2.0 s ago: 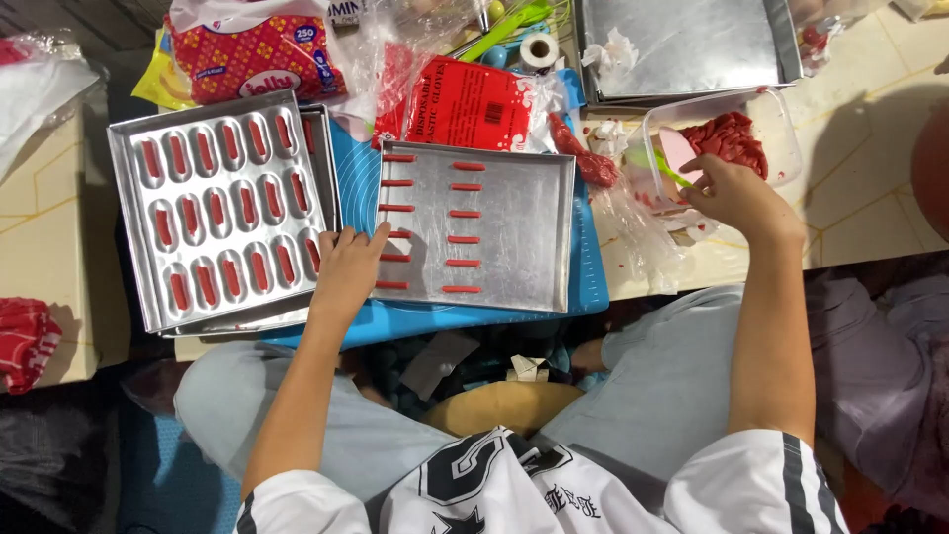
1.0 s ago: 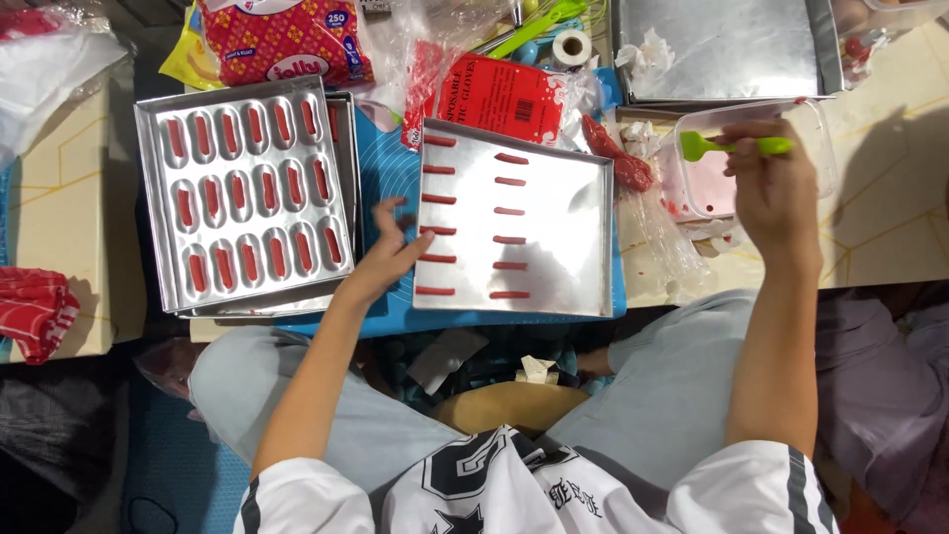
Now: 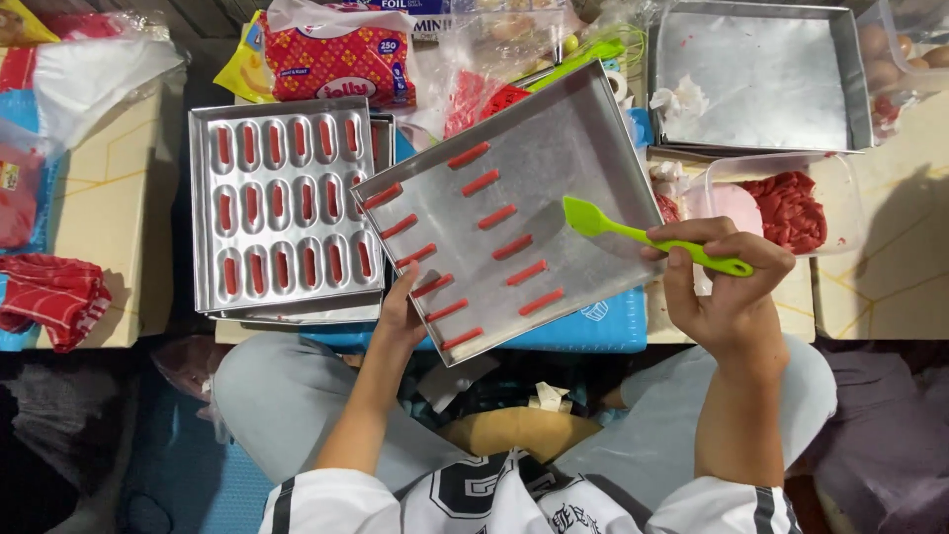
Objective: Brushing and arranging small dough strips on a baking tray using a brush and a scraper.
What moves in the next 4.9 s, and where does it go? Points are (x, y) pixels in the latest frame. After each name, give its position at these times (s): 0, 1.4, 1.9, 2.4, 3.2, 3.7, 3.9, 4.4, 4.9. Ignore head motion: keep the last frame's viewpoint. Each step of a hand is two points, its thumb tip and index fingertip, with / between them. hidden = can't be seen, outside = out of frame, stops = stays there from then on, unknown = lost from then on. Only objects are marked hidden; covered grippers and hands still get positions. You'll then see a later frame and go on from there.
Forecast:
flat metal baking tray with red dough strips: (512, 212) (484, 190) (488, 191) (488, 194) (480, 191) (475, 188) (476, 190) (460, 179) (466, 177)
green silicone spatula: (652, 240) (582, 277) (580, 286) (572, 282) (614, 277) (614, 264) (579, 278) (575, 281) (541, 300)
left hand: (413, 266)/(431, 256) (381, 261)/(406, 248) (384, 268)/(412, 257) (393, 263)/(411, 250) (378, 260)/(400, 243) (378, 260)/(396, 247) (379, 255)/(402, 248) (372, 256)/(403, 246) (372, 259)/(403, 246)
right hand: (672, 253)/(723, 254) (588, 294)/(617, 290) (586, 311)/(616, 306) (591, 320)/(592, 300) (629, 293)/(646, 277) (632, 275)/(647, 264) (599, 290)/(594, 282) (597, 312)/(590, 294) (571, 327)/(560, 311)

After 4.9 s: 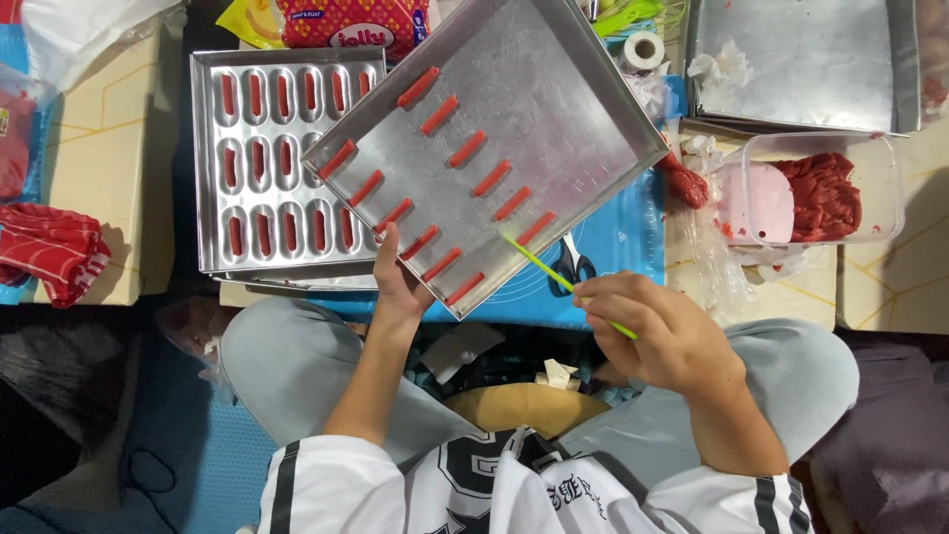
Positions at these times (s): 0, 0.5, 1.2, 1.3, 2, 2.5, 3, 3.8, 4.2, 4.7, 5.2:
flat metal baking tray with red dough strips: (486, 145) (499, 153) (516, 161) (516, 161) (523, 169) (527, 174) (539, 193) (543, 200) (552, 212) (555, 218) (563, 233)
green silicone spatula: (566, 285) (558, 276) (549, 280) (553, 275) (613, 247) (602, 251) (633, 233) (617, 238) (624, 231) (638, 226) (681, 206)
left hand: (385, 229)/(417, 217) (398, 234)/(431, 224) (411, 240)/(435, 231) (412, 239)/(437, 231) (415, 243)/(437, 233) (417, 247)/(442, 234) (429, 253)/(453, 243) (443, 252)/(461, 248) (446, 257)/(469, 261) (453, 262)/(468, 255) (461, 266)/(475, 260)
right hand: (597, 315)/(587, 299) (589, 311)/(577, 293) (586, 309)/(576, 292) (589, 304)/(581, 289) (636, 274)/(647, 269) (628, 277)/(629, 274) (660, 258)/(669, 253) (644, 269)/(656, 260) (647, 260)/(654, 256) (663, 256)/(691, 245) (710, 233)/(739, 228)

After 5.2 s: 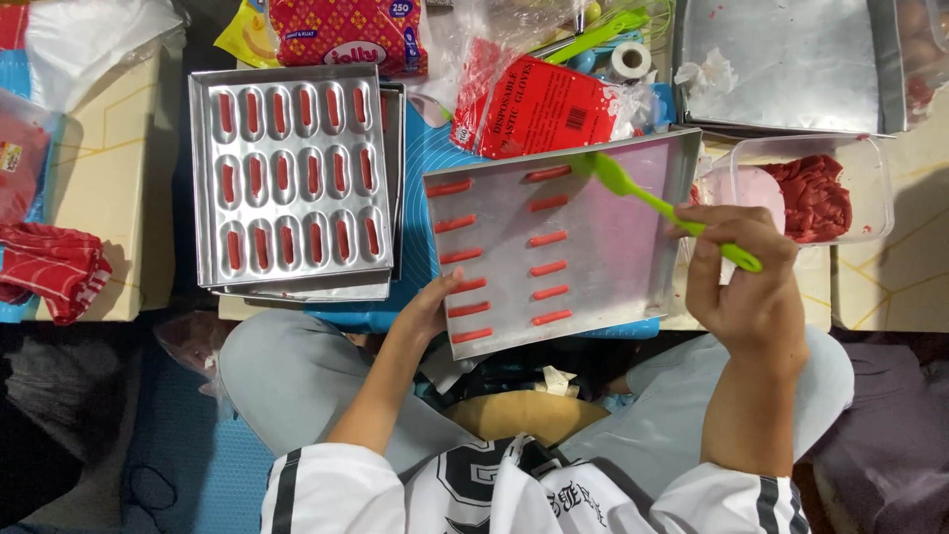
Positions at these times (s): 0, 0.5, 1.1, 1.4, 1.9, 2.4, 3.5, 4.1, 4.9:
flat metal baking tray with red dough strips: (558, 240) (556, 239) (547, 225) (533, 203) (510, 161) (507, 153) (497, 148) (507, 153) (532, 166)
green silicone spatula: (670, 212) (677, 211) (690, 203) (711, 213) (621, 293) (611, 305) (600, 294) (590, 271) (602, 274)
left hand: (458, 275)/(471, 268) (457, 274)/(472, 267) (440, 253)/(465, 241) (421, 245)/(447, 227) (476, 289)/(483, 257) (485, 296)/(485, 255) (482, 290)/(487, 282) (488, 299)/(489, 256) (504, 312)/(504, 321)
right hand: (699, 237)/(727, 232) (698, 234)/(730, 225) (706, 220)/(727, 200) (739, 243)/(773, 234) (644, 333)/(655, 314) (631, 351)/(634, 330) (624, 325)/(622, 307) (629, 325)/(616, 315) (641, 307)/(638, 298)

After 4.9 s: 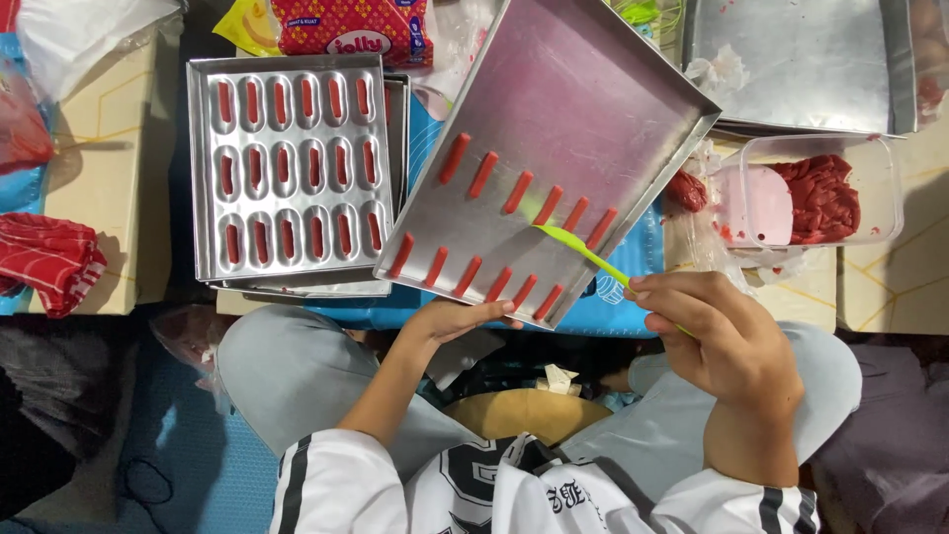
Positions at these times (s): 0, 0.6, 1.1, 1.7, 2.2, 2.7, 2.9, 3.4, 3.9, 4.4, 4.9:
flat metal baking tray with red dough strips: (540, 160) (529, 153) (543, 159) (554, 171) (562, 173) (568, 181) (571, 176) (576, 186) (562, 183) (438, 128) (496, 181)
green silicone spatula: (611, 271) (587, 274) (589, 272) (571, 309) (587, 270) (565, 293) (584, 278) (586, 285) (691, 254) (648, 160) (603, 168)
left hand: (508, 308)/(509, 317) (502, 301)/(502, 267) (512, 307)/(508, 319) (525, 312)/(524, 300) (516, 317)/(516, 297) (524, 322)/(515, 295) (523, 322)/(523, 315) (522, 323)/(521, 296) (510, 307)/(512, 269) (437, 253)/(439, 237) (438, 245)/(459, 243)
right hand: (650, 305)/(647, 297) (617, 318)/(614, 304) (631, 317)/(637, 306) (614, 341)/(598, 329) (636, 323)/(624, 306) (617, 348)/(604, 333) (625, 325)/(634, 315) (625, 337)/(626, 326) (761, 309)/(773, 302) (668, 189)/(660, 183) (663, 198)/(680, 176)

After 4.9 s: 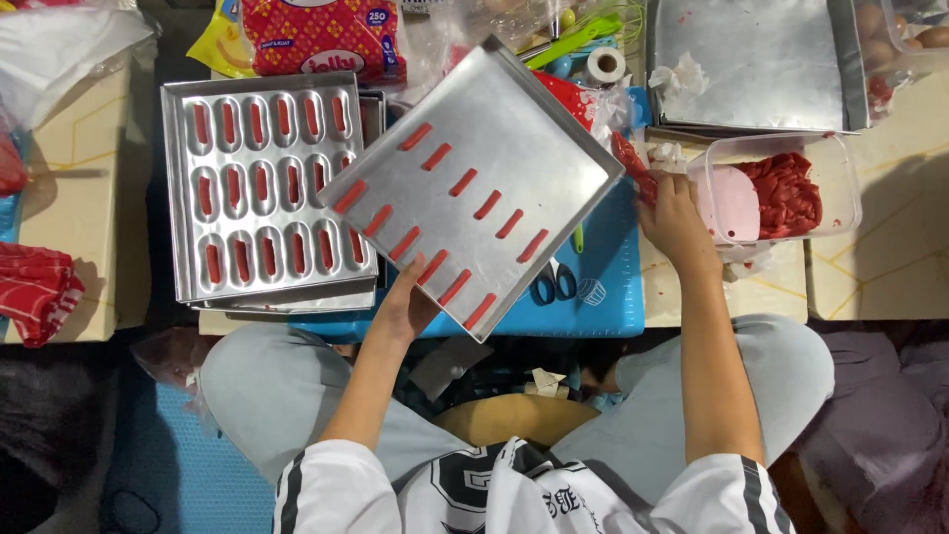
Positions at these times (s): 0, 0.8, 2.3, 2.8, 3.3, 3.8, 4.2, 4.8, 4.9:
flat metal baking tray with red dough strips: (474, 190) (499, 209) (425, 159) (418, 161) (408, 156) (412, 164) (419, 163) (435, 170) (437, 169)
clear piping bag of red dough: (644, 181) (645, 180) (632, 222) (601, 248) (595, 253) (583, 268) (584, 254) (549, 262) (550, 261)
left hand: (420, 254)/(440, 251) (363, 228)/(400, 217) (442, 269)/(445, 254) (435, 267)/(439, 250) (435, 265)/(435, 252) (442, 275)/(439, 256) (449, 292)/(431, 260) (458, 296)/(445, 265) (459, 298)/(445, 267)
right hand: (636, 201)/(651, 180) (640, 190)/(635, 181) (628, 218)/(622, 216) (604, 239)/(587, 225) (590, 223)/(560, 216) (575, 253)/(562, 255) (561, 250)/(570, 250) (533, 271)/(555, 261) (532, 271)/(553, 260)

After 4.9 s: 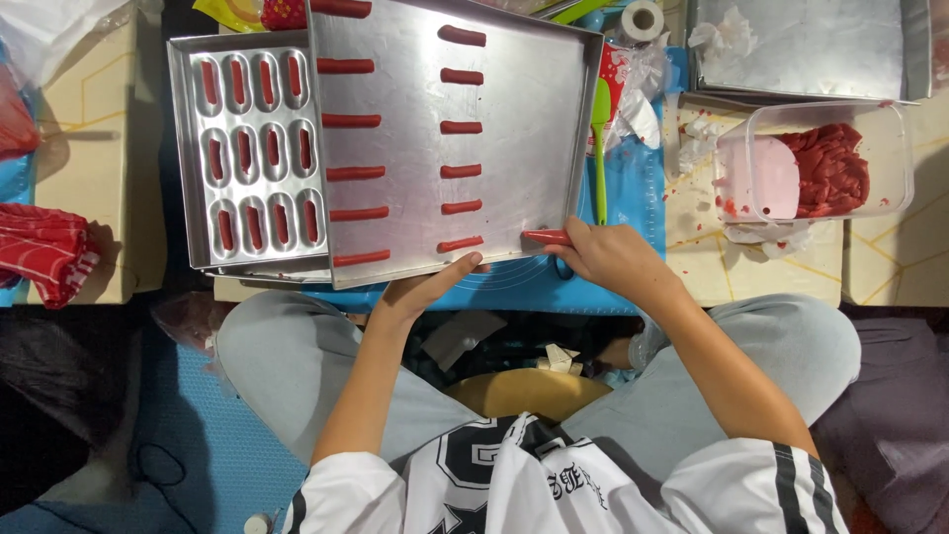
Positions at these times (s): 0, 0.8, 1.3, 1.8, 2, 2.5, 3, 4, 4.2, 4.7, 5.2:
flat metal baking tray with red dough strips: (452, 138) (450, 137) (445, 135) (442, 132) (441, 132) (438, 132) (440, 133) (431, 128) (455, 133) (488, 150) (489, 150)
clear piping bag of red dough: (568, 239) (565, 236) (563, 235) (564, 233) (565, 232) (565, 230) (565, 230) (591, 216) (603, 201) (588, 222) (578, 229)
left hand: (473, 275)/(459, 242) (476, 272)/(457, 244) (474, 267)/(456, 239) (479, 263)/(458, 234) (479, 266)/(454, 233) (476, 267)/(451, 231) (473, 262)/(460, 229) (479, 258)/(455, 220) (478, 267)/(464, 237) (501, 275)/(485, 248) (507, 272)/(487, 244)
right hand: (550, 248)/(573, 237) (553, 245)/(569, 231) (554, 242)/(570, 233) (557, 241)/(570, 228) (558, 241)/(572, 228) (563, 238)/(573, 229) (564, 237)/(575, 234) (588, 224)/(599, 222) (599, 213)/(602, 204) (574, 222)/(591, 226) (568, 234)/(583, 229)

